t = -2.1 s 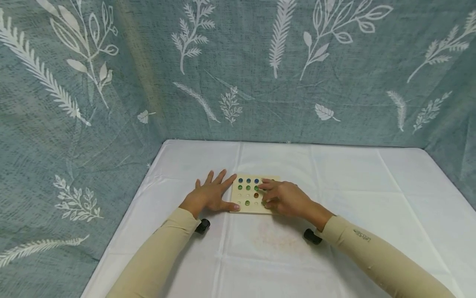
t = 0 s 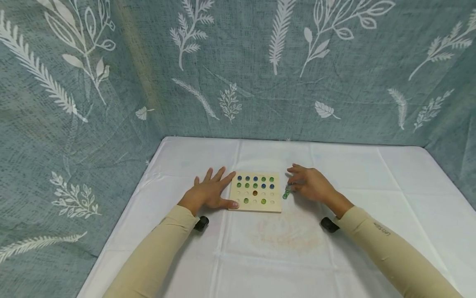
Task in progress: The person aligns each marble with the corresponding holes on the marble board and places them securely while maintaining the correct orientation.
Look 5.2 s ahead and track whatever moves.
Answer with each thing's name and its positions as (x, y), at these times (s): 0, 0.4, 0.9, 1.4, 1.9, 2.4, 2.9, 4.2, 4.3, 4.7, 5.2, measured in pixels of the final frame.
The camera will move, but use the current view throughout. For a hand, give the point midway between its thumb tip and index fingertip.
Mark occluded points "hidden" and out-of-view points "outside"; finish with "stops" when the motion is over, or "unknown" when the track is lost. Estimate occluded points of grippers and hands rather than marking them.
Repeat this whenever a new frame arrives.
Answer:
green glass marble: (287, 191) (286, 192) (286, 192) (283, 190) (277, 190) (266, 191) (260, 192) (242, 194) (241, 193) (239, 192) (238, 191)
right hand: (279, 184) (277, 191) (276, 192) (275, 191) (268, 189) (256, 190) (251, 192) (233, 196) (232, 195) (230, 194) (229, 192)

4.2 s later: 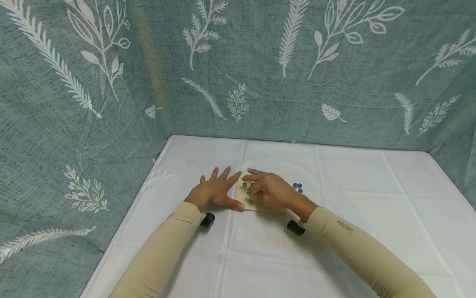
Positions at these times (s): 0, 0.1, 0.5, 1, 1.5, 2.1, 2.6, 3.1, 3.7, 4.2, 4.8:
right hand: (240, 195) (239, 194) (237, 193) (235, 191) (234, 190) (234, 190) (235, 189) (235, 189) (252, 183) (272, 188) (278, 196)

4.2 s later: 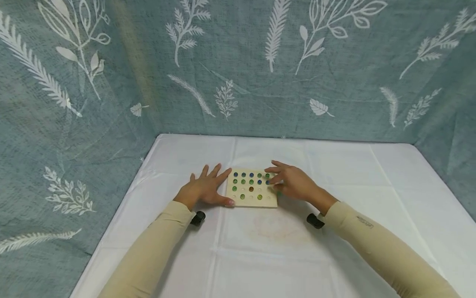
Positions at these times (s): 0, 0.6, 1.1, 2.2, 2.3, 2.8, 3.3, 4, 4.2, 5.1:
green glass marble: hidden (279, 194) (279, 193) (276, 191) (275, 192) (273, 191) (271, 190) (269, 190) stops
right hand: (261, 185) (268, 192) (267, 192) (264, 189) (265, 188) (262, 188) (259, 188) stops

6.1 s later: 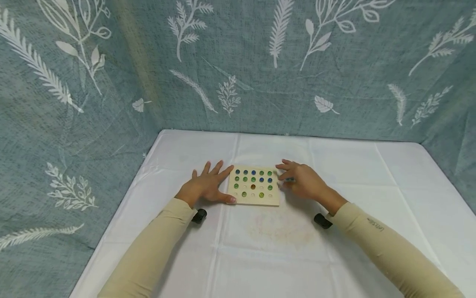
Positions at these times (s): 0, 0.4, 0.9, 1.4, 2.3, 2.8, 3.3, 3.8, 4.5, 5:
blue glass marble: hidden hidden hidden (291, 183) (290, 184) (285, 183) (282, 184) (274, 186) (252, 189) (240, 191)
right hand: (271, 181) (277, 181) (278, 179) (280, 182) (280, 183) (275, 184) (270, 185) (263, 186) (242, 190) (231, 194)

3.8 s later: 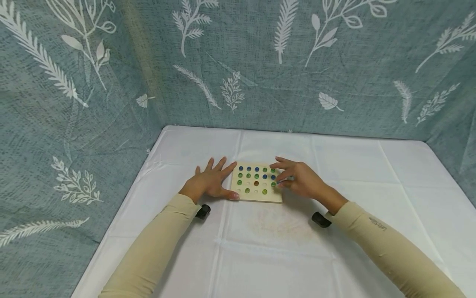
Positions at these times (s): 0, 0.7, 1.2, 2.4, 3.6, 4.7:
blue glass marble: (277, 183) (256, 186) (243, 188) (235, 188) stops
right hand: (266, 183) (245, 186) (234, 191) (225, 191) (228, 190) (282, 173)

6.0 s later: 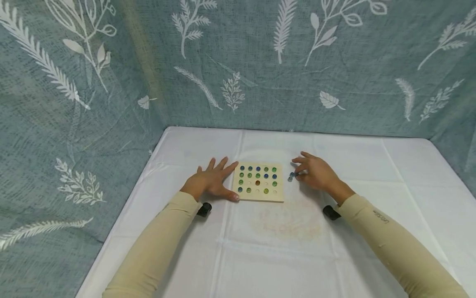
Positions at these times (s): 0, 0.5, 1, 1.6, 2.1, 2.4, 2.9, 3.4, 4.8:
pale clear glass marble: (290, 179) (290, 179) (290, 179) (290, 179) (287, 179) (287, 179) (286, 177) (283, 179) (271, 183)
right hand: (286, 175) (285, 176) (284, 176) (279, 178) (278, 180) (278, 179) (276, 178) (273, 179) (261, 185)

